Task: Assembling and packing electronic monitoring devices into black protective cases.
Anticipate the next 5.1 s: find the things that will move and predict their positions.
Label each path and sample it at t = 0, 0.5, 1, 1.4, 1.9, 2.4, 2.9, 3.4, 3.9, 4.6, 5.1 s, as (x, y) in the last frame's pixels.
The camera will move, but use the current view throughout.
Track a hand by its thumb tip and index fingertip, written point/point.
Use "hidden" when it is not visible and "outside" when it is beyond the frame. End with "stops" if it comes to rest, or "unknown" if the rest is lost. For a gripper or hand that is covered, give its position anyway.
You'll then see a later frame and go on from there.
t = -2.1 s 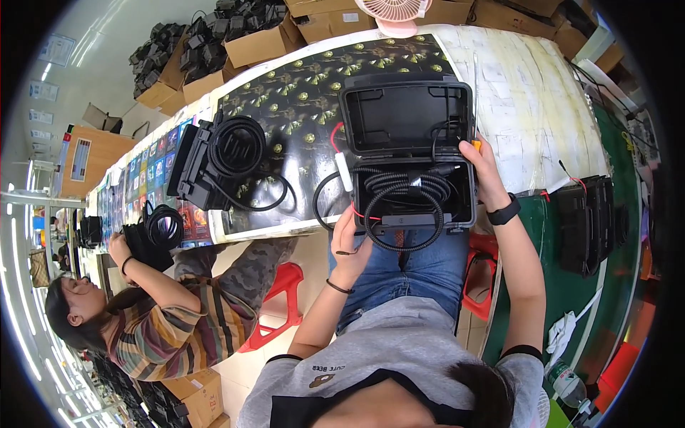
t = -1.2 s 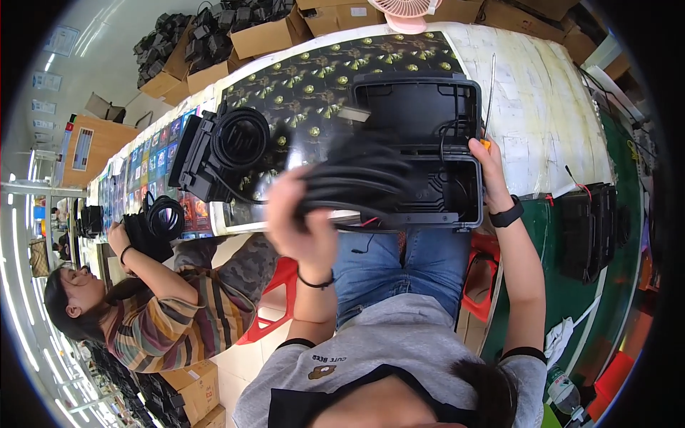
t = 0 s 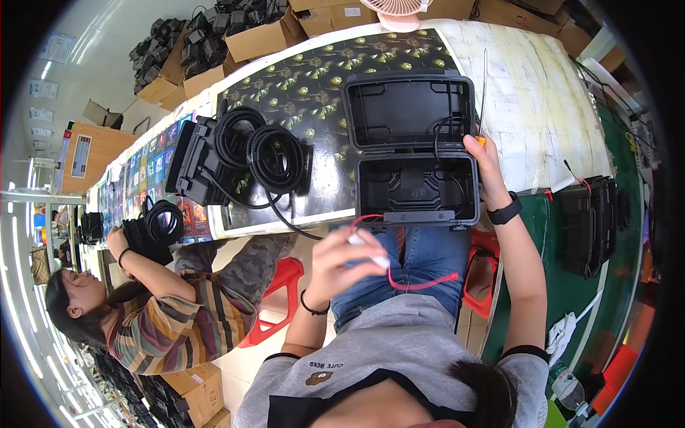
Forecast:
long screwdriver with orange handle: (483, 113) (483, 115) (478, 116) (477, 116) (474, 116) (474, 115) (483, 117) (490, 120) (490, 119) (507, 120) (501, 122)
white battery with red wires: (370, 250) (385, 182) (414, 203) (401, 203) (401, 187) (393, 182) (393, 182) (393, 182) (393, 182) (393, 182) hidden
left hand: (387, 265)/(385, 244) (389, 178)/(380, 175) (419, 216)/(403, 191) (409, 229)/(372, 204) (407, 229)/(381, 196) (450, 241)/(458, 196) (428, 228)/(440, 205) (428, 226)/(443, 209) (368, 227)/(363, 202) (369, 209)/(324, 174) (376, 181)/(351, 173)
right hand: (464, 137)/(457, 124) (463, 137)/(458, 124) (458, 140)/(455, 127) (457, 139)/(455, 127) (455, 141)/(453, 128) (454, 141)/(454, 127) (459, 144)/(459, 129) (459, 162)/(459, 129) (454, 171)/(456, 132) (498, 159)/(467, 123) (487, 156)/(472, 119)

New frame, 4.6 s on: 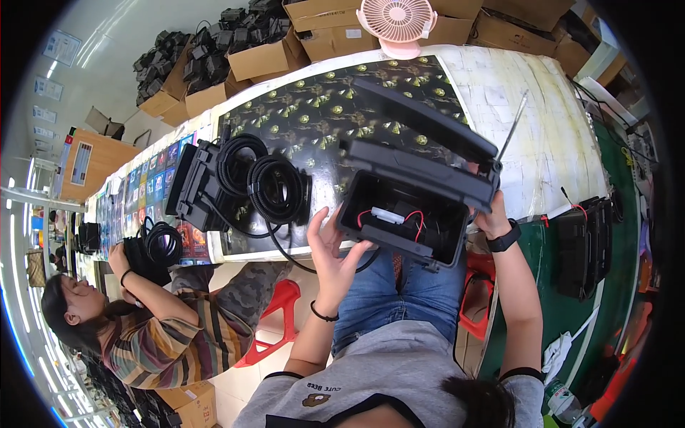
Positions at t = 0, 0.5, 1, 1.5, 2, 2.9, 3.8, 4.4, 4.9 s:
black hinged case with monitor: (415, 184) (414, 184) (405, 195) (404, 194) (404, 197) (404, 196) (391, 198) (392, 204) (385, 200)
long screwdriver with orange handle: (503, 150) (498, 152) (493, 152) (491, 148) (489, 148) (485, 150) (455, 159) (475, 160) (407, 218)
left hand: (366, 240)/(323, 206) (374, 213)/(349, 206) (361, 229)/(344, 196) (374, 231)/(344, 191) (372, 228)/(346, 187) (360, 207)/(358, 188) (378, 249)/(355, 209) (381, 255)/(361, 229) (375, 243)/(355, 206)
right hand: (494, 190)/(464, 152) (483, 187)/(469, 148) (464, 184)/(459, 150) (463, 178)/(458, 147) (466, 175)/(454, 146) (465, 170)/(454, 142) (441, 206)/(447, 181) (440, 214)/(447, 189) (431, 218)/(430, 175)

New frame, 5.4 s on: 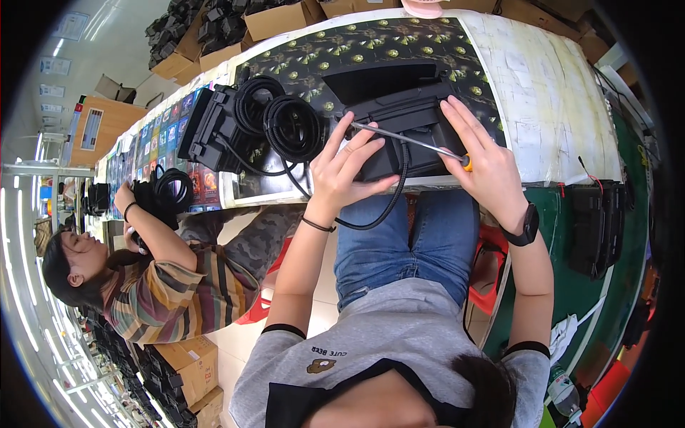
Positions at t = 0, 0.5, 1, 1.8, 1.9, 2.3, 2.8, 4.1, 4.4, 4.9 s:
black hinged case with monitor: (398, 126) (387, 100) (392, 88) (397, 85) (393, 88) (390, 86) (378, 89) (371, 86) stops
long screwdriver with orange handle: (422, 146) (481, 121) (491, 110) (486, 110) (486, 109) (482, 107) (448, 112) (424, 146) stops
left hand: (392, 167)/(378, 141) (388, 144)/(369, 109) (394, 122)/(395, 102) (401, 95)/(390, 63) (400, 91)/(390, 57) (401, 82)/(393, 60) (370, 79)/(367, 73) (358, 96)/(361, 91) (362, 101)/(367, 96) (360, 104)/(365, 97)
right hand: (444, 154)/(445, 104) (468, 129)/(469, 111) (479, 126)/(471, 105) (475, 135)/(466, 117) (474, 134)/(465, 113) (476, 132)/(464, 108) (467, 140)/(461, 123) (453, 182)/(444, 148) (445, 188)/(443, 150) (448, 189)/(440, 152)

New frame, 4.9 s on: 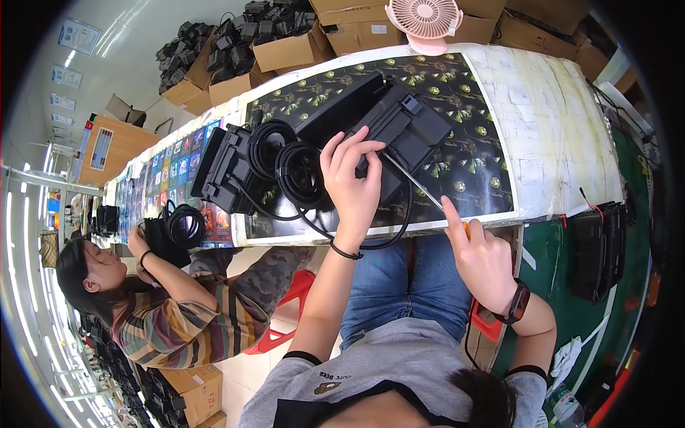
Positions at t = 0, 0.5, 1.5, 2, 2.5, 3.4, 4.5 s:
black hinged case with monitor: (383, 131) (384, 132) (407, 187) (421, 193) (436, 210) (291, 194) (262, 138)
long screwdriver with orange handle: (429, 196) (429, 195) (503, 145) (526, 143) (529, 152) (521, 166) (516, 164)
left hand: (370, 152)/(375, 145) (371, 151)/(381, 143) (367, 213)/(364, 215) (408, 239)/(350, 193) (435, 271)/(380, 226) (294, 222)/(254, 222) (311, 183)/(291, 179)
right hand: (454, 232)/(447, 198) (453, 232)/(449, 198) (481, 161)/(490, 162) (488, 175)/(502, 170) (493, 177)/(508, 181) (519, 159)/(516, 165) (497, 169)/(508, 176)

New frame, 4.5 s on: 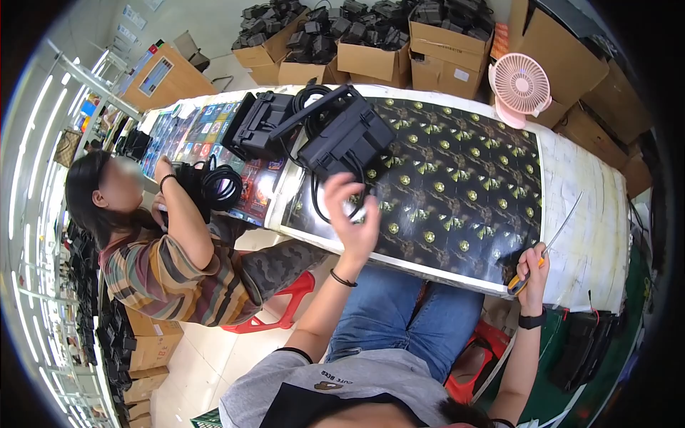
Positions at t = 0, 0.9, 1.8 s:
long screwdriver with orange handle: (546, 248) (598, 295) (553, 256)
black hinged case with monitor: (583, 349) (598, 345) (607, 266)
left hand: (370, 198)/(355, 187) (429, 224)/(437, 206) (429, 222)/(436, 205)
right hand: (529, 246)/(535, 256) (593, 316)/(599, 310) (564, 289)/(566, 282)

